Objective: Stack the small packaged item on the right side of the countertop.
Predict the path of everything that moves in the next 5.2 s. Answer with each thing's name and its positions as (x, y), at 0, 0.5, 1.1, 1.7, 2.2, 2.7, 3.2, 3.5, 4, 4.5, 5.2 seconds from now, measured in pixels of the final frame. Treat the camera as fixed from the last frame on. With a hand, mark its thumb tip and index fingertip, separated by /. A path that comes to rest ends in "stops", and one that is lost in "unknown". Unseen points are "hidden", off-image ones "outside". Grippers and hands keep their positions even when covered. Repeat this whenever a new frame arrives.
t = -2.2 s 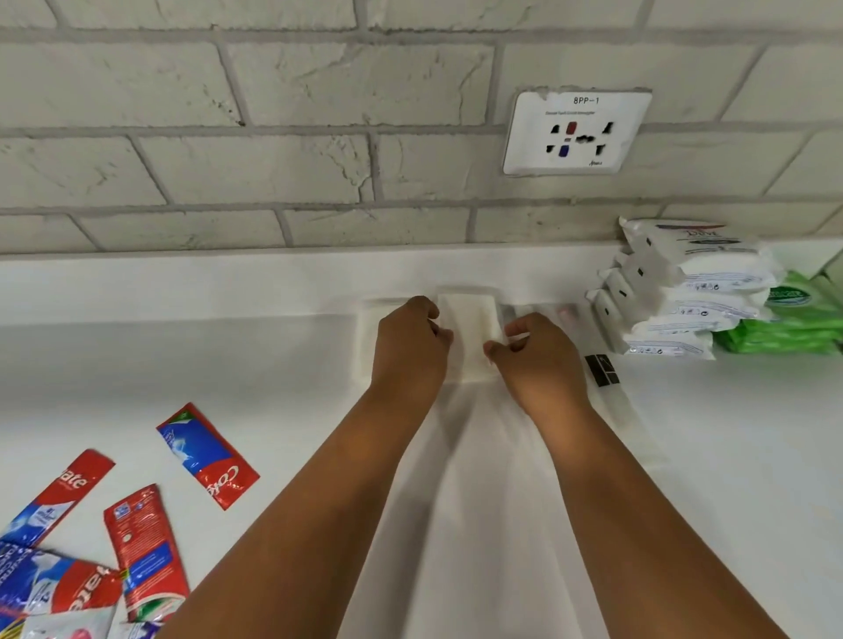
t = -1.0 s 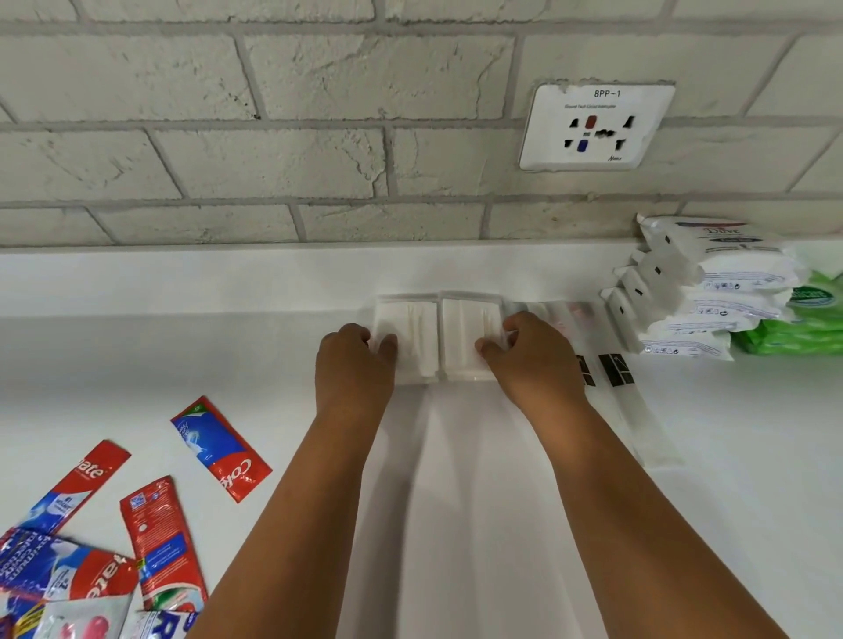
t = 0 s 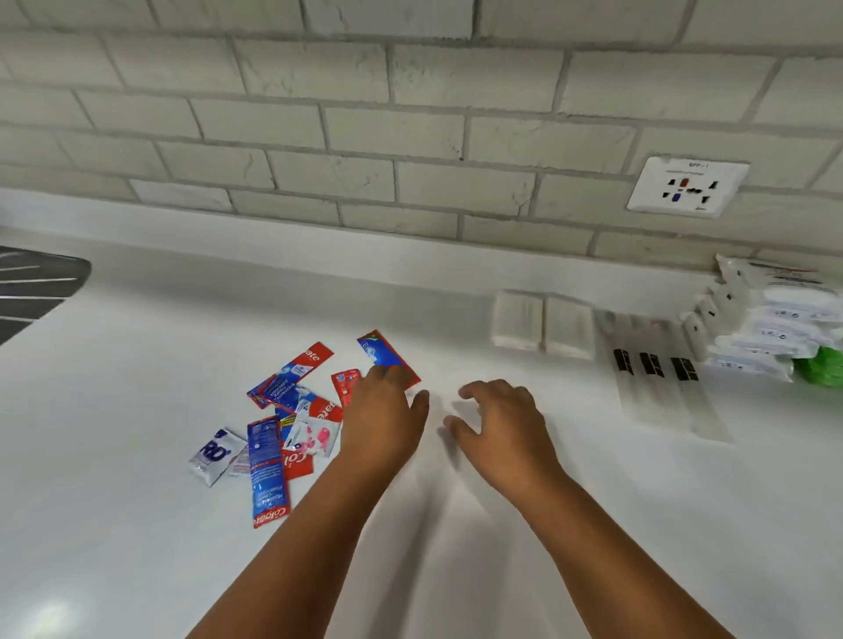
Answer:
white sachet with blue letters: (357, 450) (364, 451) (392, 477) (404, 503) (404, 512) (404, 512) hidden hidden hidden hidden hidden
white sachet with pink print: (312, 436) (312, 436) (312, 436) (312, 436) (316, 436) (328, 441) (402, 504) (399, 509) (392, 511) (382, 510) (367, 510)
left hand: (425, 384)/(410, 367) (350, 455)/(345, 413) (362, 474)/(361, 474) (381, 507)/(376, 506) (313, 437)/(269, 425) (308, 437)/(300, 416) (394, 488)/(385, 479) (392, 492)/(384, 486) (374, 466)/(366, 470) (207, 452)/(189, 440) (187, 453)/(179, 451)
right hand: (445, 409)/(459, 383) (350, 461)/(385, 424) (391, 469)/(407, 449) (401, 486)/(402, 471) (312, 436)/(329, 406) (331, 429)/(341, 431) (411, 506)/(431, 486) (412, 509)/(425, 494) (407, 494)/(415, 494) (246, 462)/(263, 442) (211, 446)/(235, 420)

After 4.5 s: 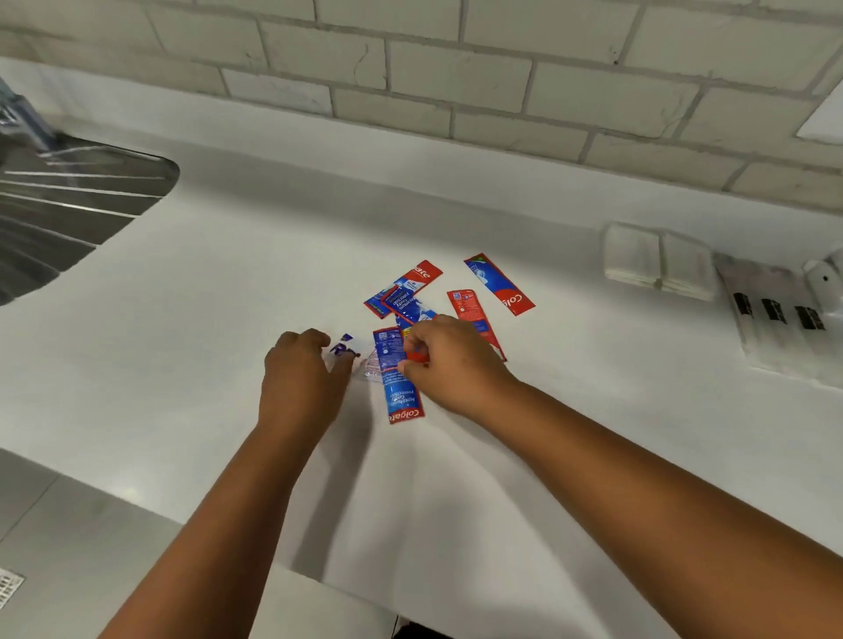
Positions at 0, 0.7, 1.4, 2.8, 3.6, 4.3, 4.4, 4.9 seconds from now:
white sachet with blue letters: (342, 352) (338, 349) (539, 394) hidden hidden hidden hidden (541, 417)
white sachet with pink print: (371, 368) (371, 368) (371, 368) hidden (383, 360) (397, 355) (411, 344) (522, 371)
blue toothpaste sachet with red edge: (398, 374) (399, 386) (403, 364) (403, 359) (344, 350) (332, 354) stops
left hand: (348, 350)/(324, 339) (327, 349)/(321, 346) (519, 386)/(517, 394) (433, 368)/(382, 331) (354, 365)/(329, 356) (404, 383)/(387, 370) (413, 379)/(407, 368) (499, 375)/(505, 380)
right hand: (396, 360)/(406, 344) (351, 345)/(365, 324) (554, 383)/(560, 377) (464, 359)/(470, 346) (371, 366)/(386, 328) (384, 344)/(394, 321) (402, 339)/(403, 321) (533, 360)/(539, 350)

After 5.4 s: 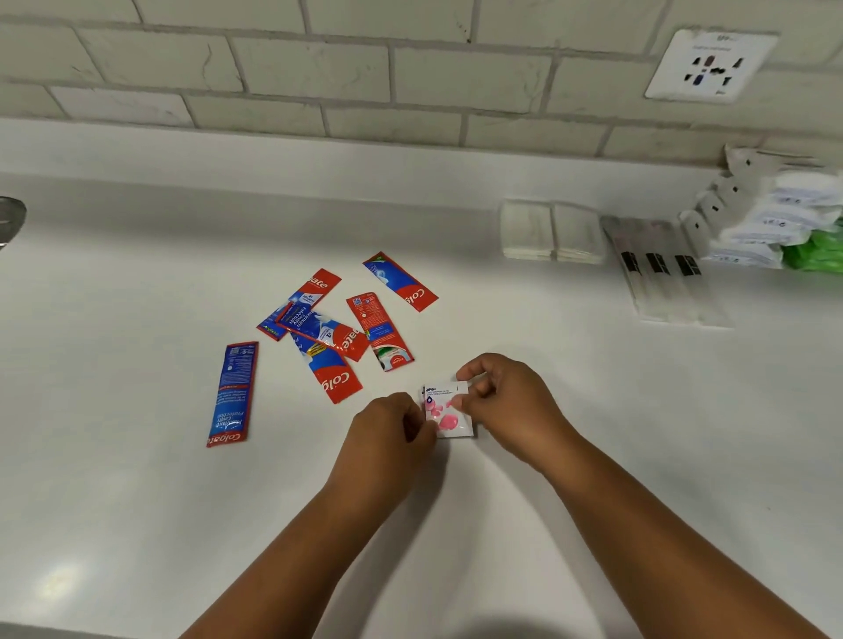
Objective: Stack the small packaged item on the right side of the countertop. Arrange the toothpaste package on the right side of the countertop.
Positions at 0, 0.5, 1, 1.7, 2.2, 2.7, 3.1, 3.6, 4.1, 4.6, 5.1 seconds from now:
white sachet with pink print: (448, 410) (439, 412) (434, 409) (469, 295) (452, 249) (448, 250) (455, 244) (472, 227) (478, 219) stops
left hand: (436, 415)/(426, 423) (429, 410)/(421, 412) (423, 409)/(417, 412) (460, 293)/(447, 280) (446, 238)/(439, 236) (449, 265)/(443, 227) (448, 248)/(449, 230) (470, 229)/(469, 213) (474, 223)/(478, 210) (451, 211)/(443, 196) (380, 268)/(378, 259)
right hand: (455, 398)/(460, 382) (445, 402)/(460, 417) (432, 402)/(443, 403) (472, 288)/(485, 282) (459, 239)/(465, 249) (464, 237)/(465, 245) (507, 251)/(512, 232) (489, 236)/(492, 222) (492, 219)/(480, 214) (473, 221)/(475, 210) (411, 298)/(430, 282)

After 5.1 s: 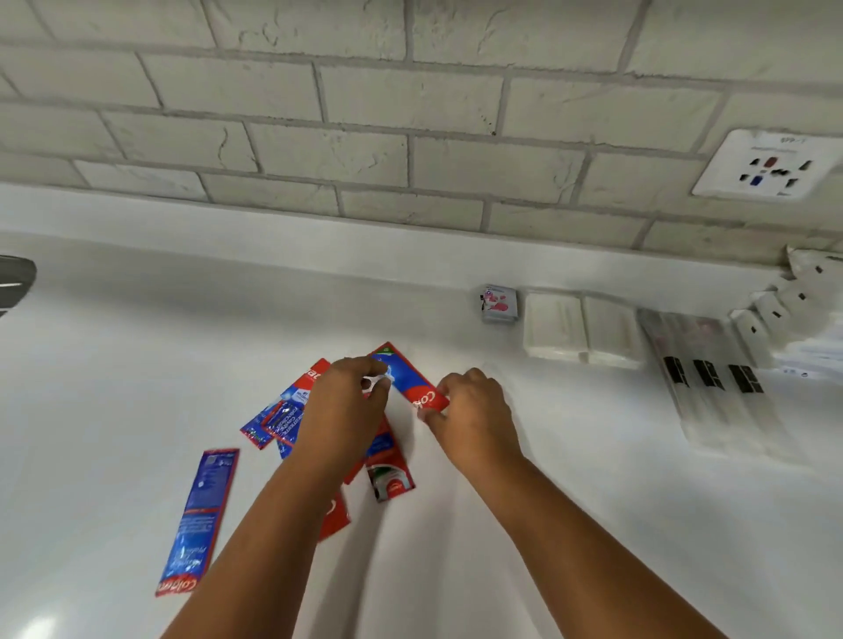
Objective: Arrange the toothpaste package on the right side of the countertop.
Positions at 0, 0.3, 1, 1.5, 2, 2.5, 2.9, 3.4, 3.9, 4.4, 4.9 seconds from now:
red-blue toothpaste sachet with green corner: (408, 378) (445, 428) (496, 562) (485, 603) (480, 620) (480, 620) (480, 620) hidden hidden hidden hidden
red-blue toothpaste sachet with red back: (386, 461) (386, 461) (386, 461) (386, 461) (371, 460) (397, 435) (471, 527) (484, 567) (480, 568) (490, 605) (490, 605)
red-blue cavity protection toothpaste sachet: (290, 420) (290, 420) (290, 420) (290, 420) (290, 420) (290, 420) (290, 420) (290, 420) (290, 420) (290, 420) (332, 449)
left hand: (382, 373)/(381, 359) (410, 432)/(418, 416) (481, 546)/(479, 518) (483, 604)/(470, 533) (405, 495)/(396, 445) (385, 452)/(382, 433) (447, 432)/(445, 446) (472, 511)/(449, 478) (469, 515)/(448, 473) (414, 473)/(417, 472) (318, 452)/(328, 409)
right hand: (417, 405)/(440, 384) (475, 447)/(485, 425) (496, 519)/(505, 476) (478, 544)/(472, 487) (411, 475)/(407, 432) (416, 457)/(413, 431) (481, 528)/(499, 513) (485, 566)/(508, 557) (481, 565)/(498, 523) (444, 504)/(460, 477) (324, 470)/(352, 423)

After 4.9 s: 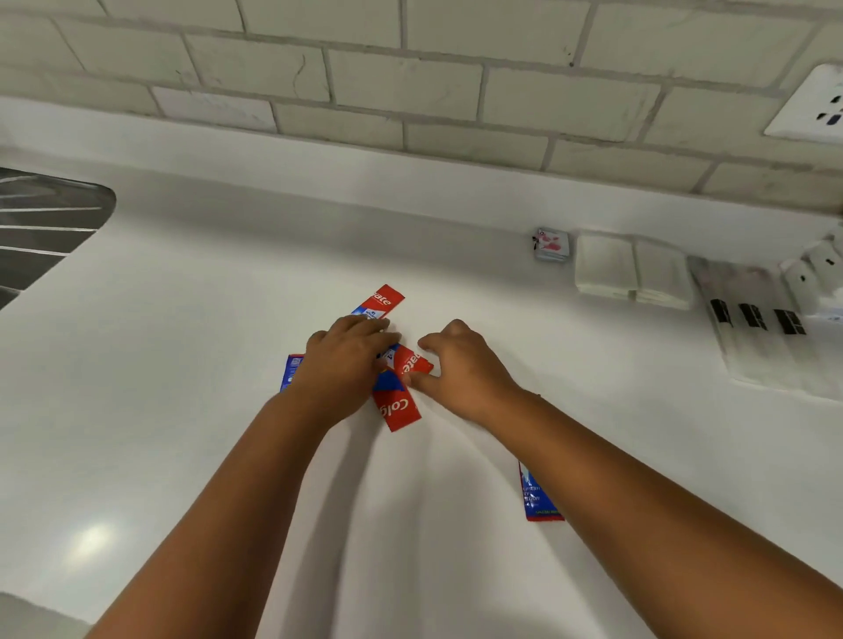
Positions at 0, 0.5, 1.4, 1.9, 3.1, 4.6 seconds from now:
red-blue cavity protection toothpaste sachet: (399, 360) (402, 352) (536, 438) (526, 448) (525, 446) (527, 441)
left hand: (391, 359)/(397, 324) (393, 349)/(402, 334) (542, 438)/(529, 435) (539, 449)/(512, 436) (533, 455)/(508, 440) (527, 449)/(508, 438)
right hand: (400, 371)/(419, 337) (415, 355)/(426, 344) (563, 411)/(570, 397) (538, 438)/(556, 417) (530, 432)/(552, 428) (518, 421)/(546, 418)

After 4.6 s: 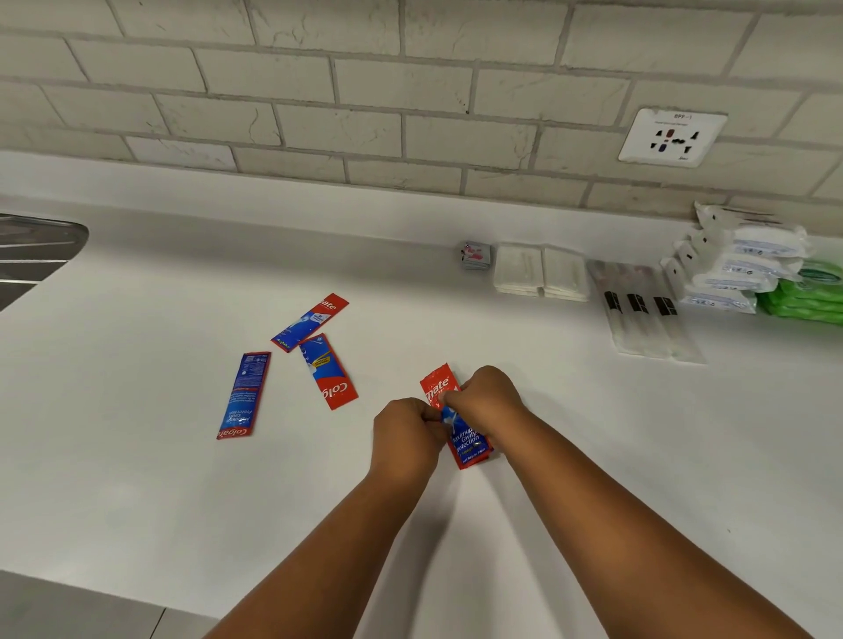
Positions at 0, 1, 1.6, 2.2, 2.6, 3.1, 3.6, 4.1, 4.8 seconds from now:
red-blue toothpaste sachet with green corner: hidden hidden hidden (437, 406) (451, 430) (458, 432) (447, 409) hidden hidden
red-blue toothpaste sachet with red back: hidden hidden hidden (498, 442) (512, 432) (512, 433) (489, 406) hidden hidden
red-blue cavity protection toothpaste sachet: (456, 416) (456, 416) (459, 421) (467, 417) (480, 413) (480, 413) (467, 384) (469, 362) (448, 331)
left hand: (447, 415)/(434, 409) (442, 419)/(437, 415) (449, 424)/(447, 417) (447, 416)/(425, 402) (462, 409)/(422, 377) (468, 417)/(445, 386) (458, 352)/(463, 361) (465, 332)/(480, 338) (458, 296)/(469, 312)
right hand: (440, 393)/(468, 393) (441, 398)/(460, 386) (440, 402)/(458, 392) (444, 390)/(466, 381) (462, 385)/(479, 381) (463, 384)/(478, 383) (462, 357)/(474, 346) (473, 325)/(473, 316) (456, 299)/(453, 299)

